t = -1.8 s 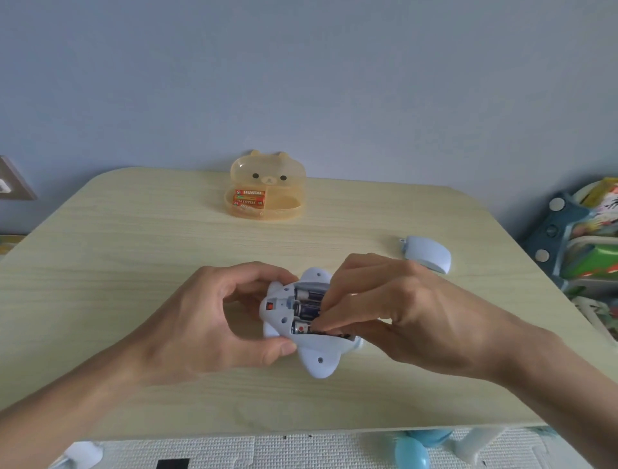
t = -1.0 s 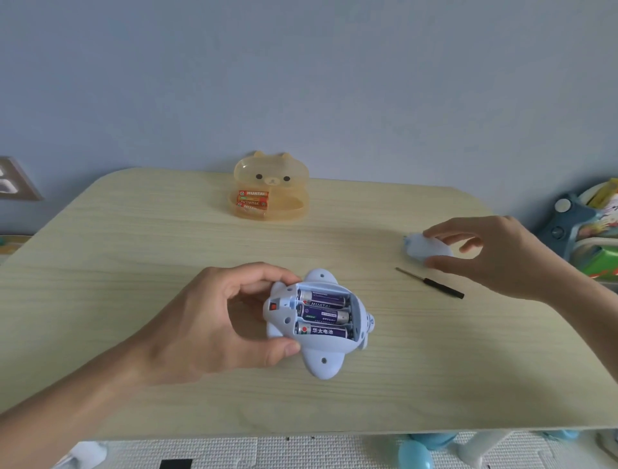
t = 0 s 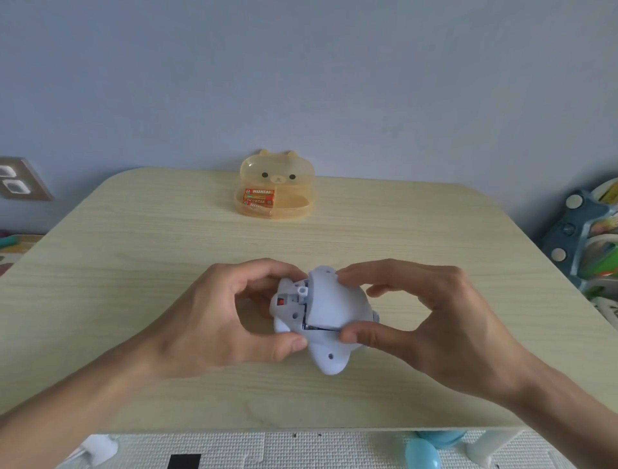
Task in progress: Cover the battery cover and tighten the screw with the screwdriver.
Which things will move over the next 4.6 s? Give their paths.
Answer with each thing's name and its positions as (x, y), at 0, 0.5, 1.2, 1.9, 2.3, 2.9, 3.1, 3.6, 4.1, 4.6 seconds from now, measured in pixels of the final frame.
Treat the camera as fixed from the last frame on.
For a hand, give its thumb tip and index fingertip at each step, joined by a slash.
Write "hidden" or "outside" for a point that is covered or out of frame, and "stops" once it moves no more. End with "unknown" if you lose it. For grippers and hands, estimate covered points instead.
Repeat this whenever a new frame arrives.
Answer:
light blue battery cover: (336, 303) (336, 303) (336, 308) (337, 308) (338, 308) (337, 312) (337, 313) (334, 309) (337, 313) (338, 315)
small black-handled screwdriver: hidden hidden hidden (436, 279) (395, 263) (349, 285) (346, 289) (330, 276) (329, 282) (332, 284)
left hand: (307, 339)/(312, 279) (302, 318)/(311, 282) (301, 294)/(314, 278) (301, 343)/(311, 282) (306, 335)/(312, 273) (301, 338)/(308, 274) (302, 336)/(310, 274) (304, 333)/(308, 271) (301, 339)/(308, 276) (304, 339)/(311, 275)
right hand: (344, 336)/(341, 278) (340, 338)/(342, 289) (348, 347)/(346, 301) (448, 295)/(453, 288) (426, 270)/(422, 268) (376, 290)/(372, 287) (366, 288)/(360, 282) (375, 259)/(350, 255) (342, 276)/(349, 265) (352, 265)/(343, 259)

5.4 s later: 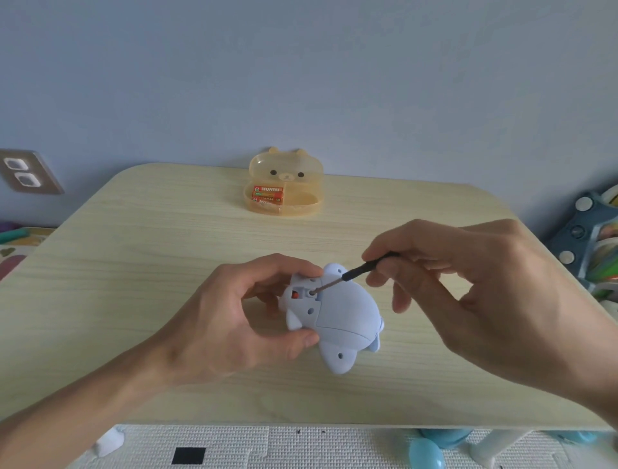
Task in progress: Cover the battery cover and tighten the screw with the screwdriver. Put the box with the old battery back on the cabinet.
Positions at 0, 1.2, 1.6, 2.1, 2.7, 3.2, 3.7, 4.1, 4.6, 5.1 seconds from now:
light blue animal-shaped toy: (332, 317) (335, 314) (352, 310) (365, 308) stops
light blue battery cover: (349, 310) (348, 305) (365, 298) (377, 299) stops
small black-handled screwdriver: (353, 274) (441, 253) (445, 264) (421, 244) (421, 244) (421, 244) (421, 244) (421, 244) (457, 256) (487, 31)
translucent orange bear-face box: (284, 187) (284, 187) (284, 187) (284, 187) (288, 186) (295, 200) (296, 203) (297, 204) (298, 209) (297, 132)
left hand: (315, 334)/(322, 270) (310, 333)/(320, 277) (329, 332)/(336, 273) (290, 214)/(292, 203) (247, 151)/(255, 161) (276, 188)/(267, 178) (281, 220)/(278, 181) (283, 221)/(278, 180) (295, 232)/(290, 194) (295, 162)/(287, 121)
right hand: (382, 263)/(369, 270) (458, 248)/(457, 260) (455, 275)/(454, 273) (435, 239)/(439, 227) (323, 166)/(321, 177) (324, 196)/(331, 179) (322, 217)/(326, 189) (349, 229)/(352, 183) (441, 276)/(446, 267) (436, 153)/(434, 157)

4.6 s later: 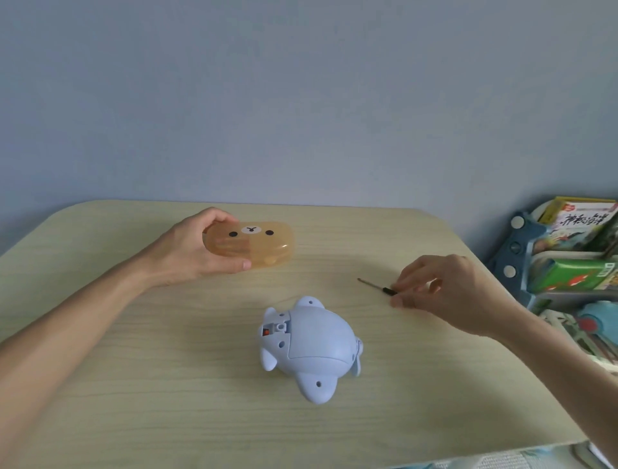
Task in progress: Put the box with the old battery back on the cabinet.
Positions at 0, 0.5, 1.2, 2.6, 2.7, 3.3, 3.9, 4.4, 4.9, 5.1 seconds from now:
small black-handled screwdriver: (387, 290) (376, 96) hidden hidden hidden hidden hidden hidden hidden hidden
translucent orange bear-face box: (249, 243) (238, 165) hidden hidden hidden hidden hidden hidden hidden hidden
left hand: (248, 266)/(242, 227) (236, 201)/(231, 159) unknown
right hand: (391, 302)/(395, 292) (373, 187)/(370, 191) unknown

